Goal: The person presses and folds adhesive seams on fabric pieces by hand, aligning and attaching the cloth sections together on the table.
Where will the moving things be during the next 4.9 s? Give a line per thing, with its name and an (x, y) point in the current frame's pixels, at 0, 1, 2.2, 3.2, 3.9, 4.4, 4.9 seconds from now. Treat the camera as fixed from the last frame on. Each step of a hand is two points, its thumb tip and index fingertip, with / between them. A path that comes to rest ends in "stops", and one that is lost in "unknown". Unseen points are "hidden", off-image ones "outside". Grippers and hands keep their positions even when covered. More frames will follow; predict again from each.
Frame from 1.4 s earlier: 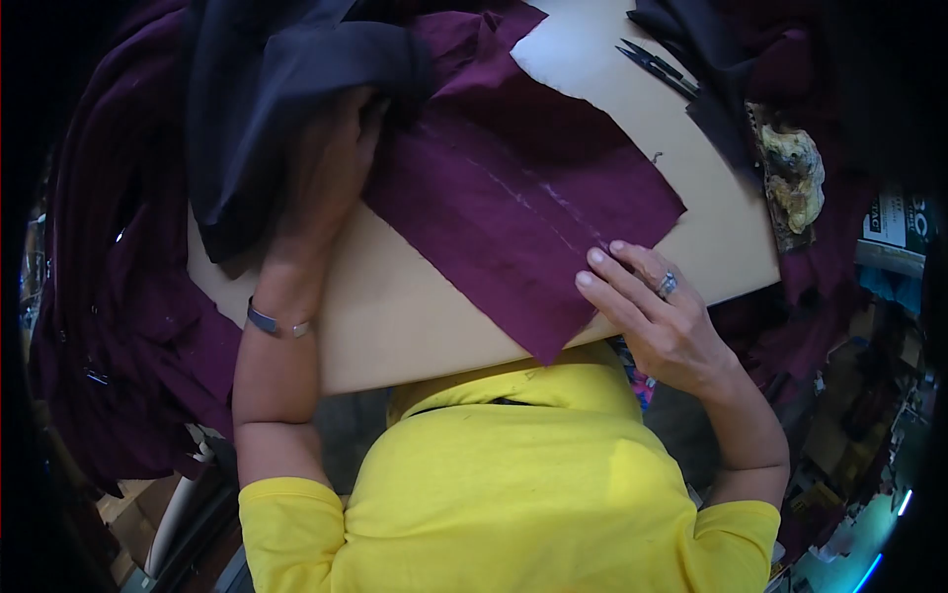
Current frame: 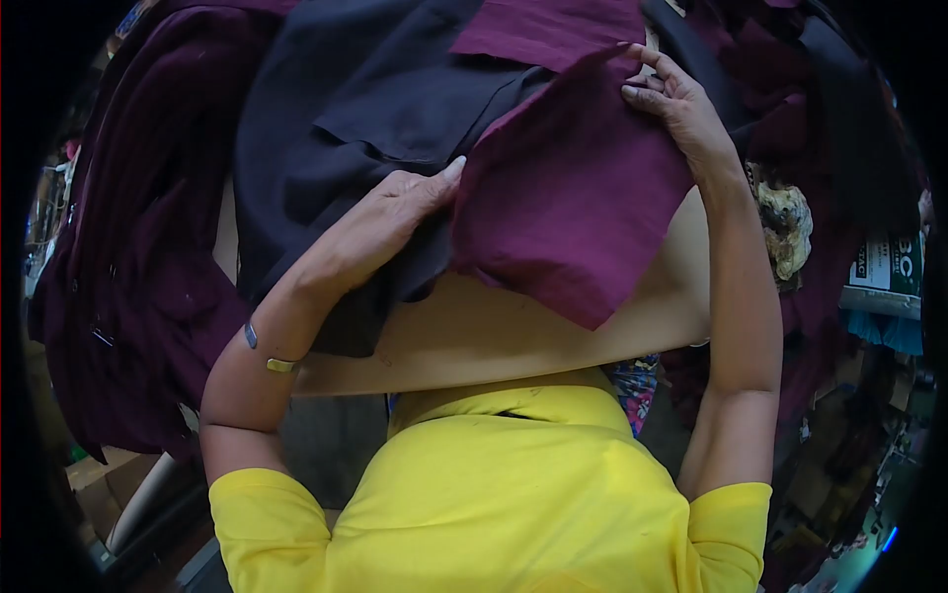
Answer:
maroon zippered garment piece with grey lining: (459, 156) (485, 143) (502, 153) (493, 172) (479, 141) (494, 137) (492, 137)
left hand: (461, 175)/(475, 218) (462, 189)/(473, 205) (591, 115)/(587, 97) (613, 161)/(617, 124) (574, 161)/(595, 131) (575, 224)/(593, 217) (577, 197)/(613, 174)
right hand: (619, 90)/(617, 51) (645, 87)/(630, 40) (629, 143)/(632, 58) (623, 128)/(647, 44) (629, 150)/(658, 63) (635, 204)/(697, 115) (626, 196)/(661, 125)

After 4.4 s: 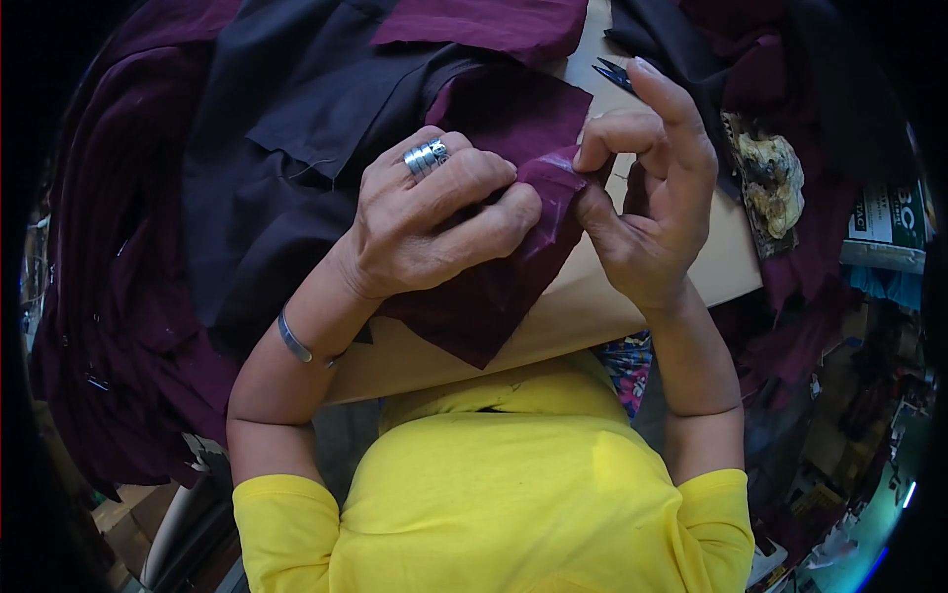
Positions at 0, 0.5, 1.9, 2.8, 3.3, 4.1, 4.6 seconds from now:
maroon zippered garment piece with grey lining: (393, 133) (388, 134) (392, 144) (415, 154) (414, 163) (418, 159) (421, 157)
left hand: (510, 210)/(523, 201) (506, 179)/(536, 147) (520, 139)/(506, 78) (432, 249)/(445, 164) (437, 240)/(440, 195) (402, 167)/(425, 190) (444, 221)/(459, 199)
right hand: (576, 177)/(632, 58) (564, 169)/(580, 77) (534, 114)/(521, 4) (611, 54)/outside (586, 39)/(586, 12) (593, 76)/(593, 41) (598, 72)/(597, 34)

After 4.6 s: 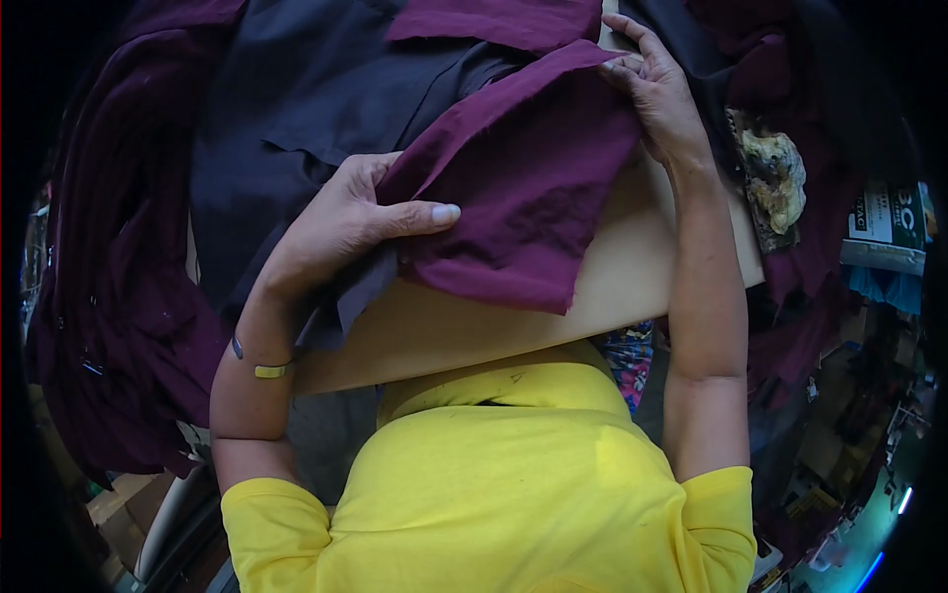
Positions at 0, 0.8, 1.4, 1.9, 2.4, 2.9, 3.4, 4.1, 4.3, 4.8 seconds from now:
maroon zippered garment piece with grey lining: (430, 141) (437, 100) (563, 108) (557, 111) (510, 191) (494, 134) (473, 171) (487, 149) (495, 131) (483, 168)
left hand: (453, 201)/(467, 182) (312, 252)/(320, 203) (548, 43)/outside (482, 122)/(500, 108) (492, 255)/(493, 218) (235, 121)/(240, 94) (356, 207)/(360, 166) (377, 104)/(384, 95) (319, 51)/(323, 42) (364, 255)/(353, 206)
right hand: (605, 65)/(604, 28) (486, 223)/(392, 166) (747, 114)/(761, 86) (733, 147)/(743, 127) (715, 151)/(742, 112) (681, 105)/(706, 47) (685, 129)/(705, 72) (686, 135)/(701, 82) (711, 125)/(731, 68) (659, 90)/(664, 12)

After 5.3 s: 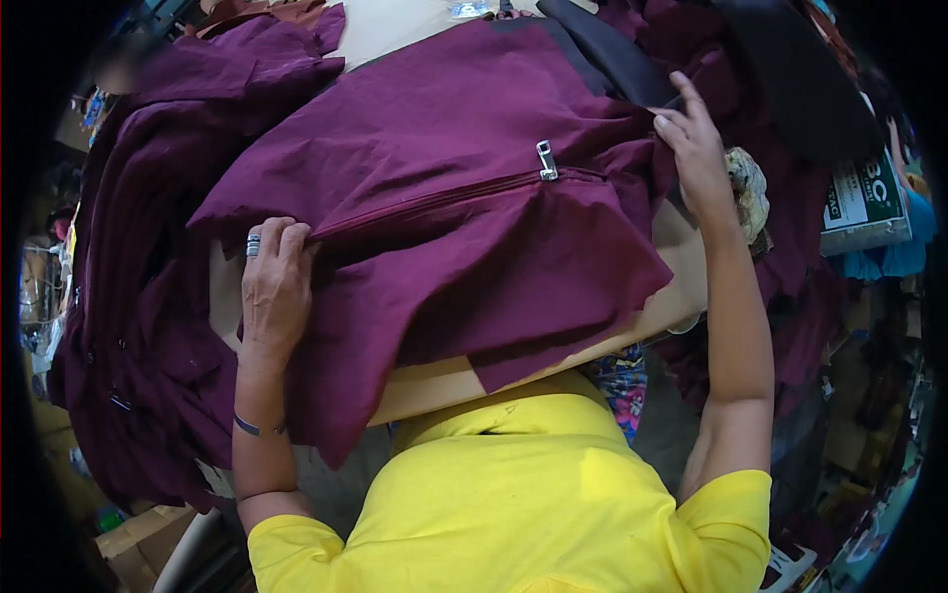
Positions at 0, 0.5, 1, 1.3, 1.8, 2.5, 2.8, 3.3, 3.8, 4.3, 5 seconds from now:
maroon zippered garment piece with grey lining: (452, 215) (387, 192) (390, 94) (366, 110) (319, 121) hidden (132, 187) (117, 200) stops
maroon garment piece with grey lining: hidden hidden hidden hidden outside outside outside outside outside outside (404, 155)
left hand: (306, 244)/(305, 228) (177, 209)/(191, 184) (233, 140)/(237, 107) (257, 149)/(259, 123) (127, 201)/(132, 137) unknown
right hand: (653, 122)/(662, 76) (636, 127)/(620, 51) outside unknown

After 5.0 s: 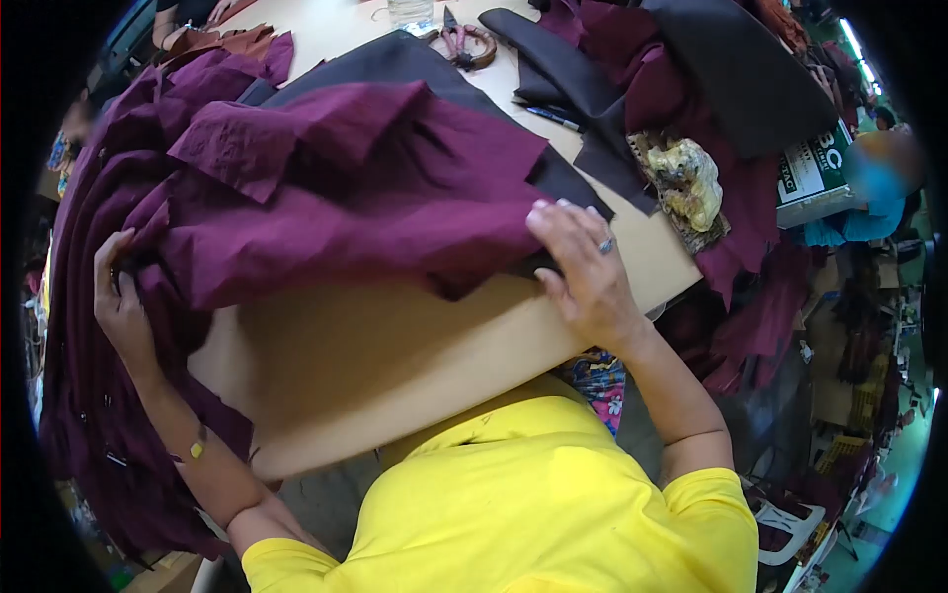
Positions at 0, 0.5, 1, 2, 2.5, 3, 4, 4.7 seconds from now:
maroon garment piece with grey lining: (363, 185) (325, 223) (313, 214) (336, 234) (307, 221) (288, 227) stops
left hand: (128, 264)/(119, 227) (366, 287)/(373, 263) (328, 262)/(320, 245) (307, 292)/(317, 250) (242, 305)/(254, 256) (411, 84)/(441, 93) (379, 108)/(422, 122) (390, 112)/(428, 115)
right hand: (545, 270)/(534, 214) (540, 257)/(541, 196) (545, 219)/(532, 170) (524, 162)/(560, 97) (593, 125)/(491, 125) (472, 100)/(408, 94) (388, 198)/(402, 125) (416, 170)/(405, 109)

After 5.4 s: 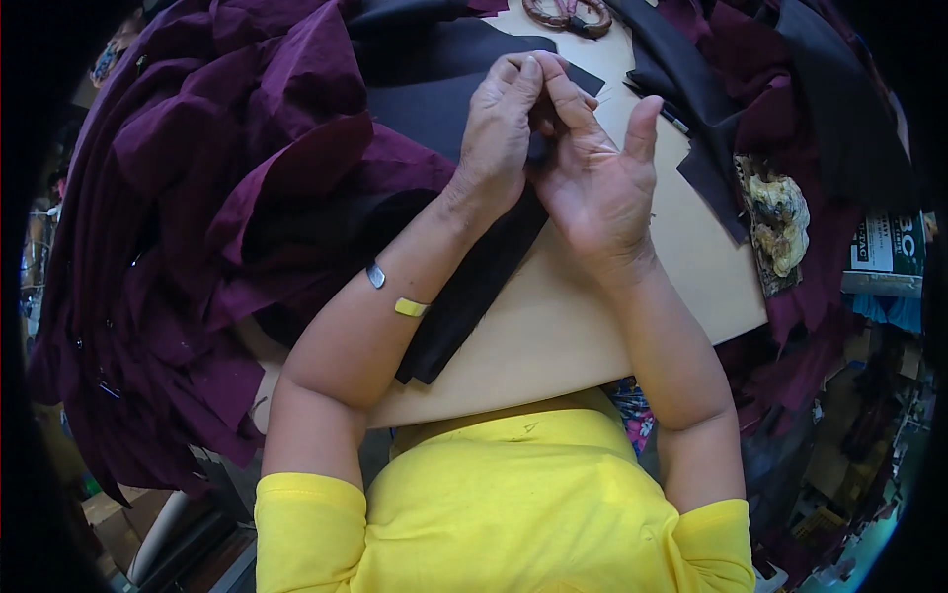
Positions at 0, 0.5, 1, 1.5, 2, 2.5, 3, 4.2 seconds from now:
left hand: (519, 48)/(559, 76) (523, 52)/(544, 72) (514, 47)/(531, 68) (512, 50)/(521, 74) (522, 57)/(530, 76) (544, 70)/(553, 69) (512, 59)/(529, 69) (485, 47)/(496, 66)
right hand: (666, 101)/(530, 62) (545, 125)/(524, 65) (567, 108)/(518, 74) (596, 98)/(521, 80) (500, 159)/(523, 79) (502, 162)/(531, 80) (504, 160)/(520, 81) (488, 178)/(484, 128)

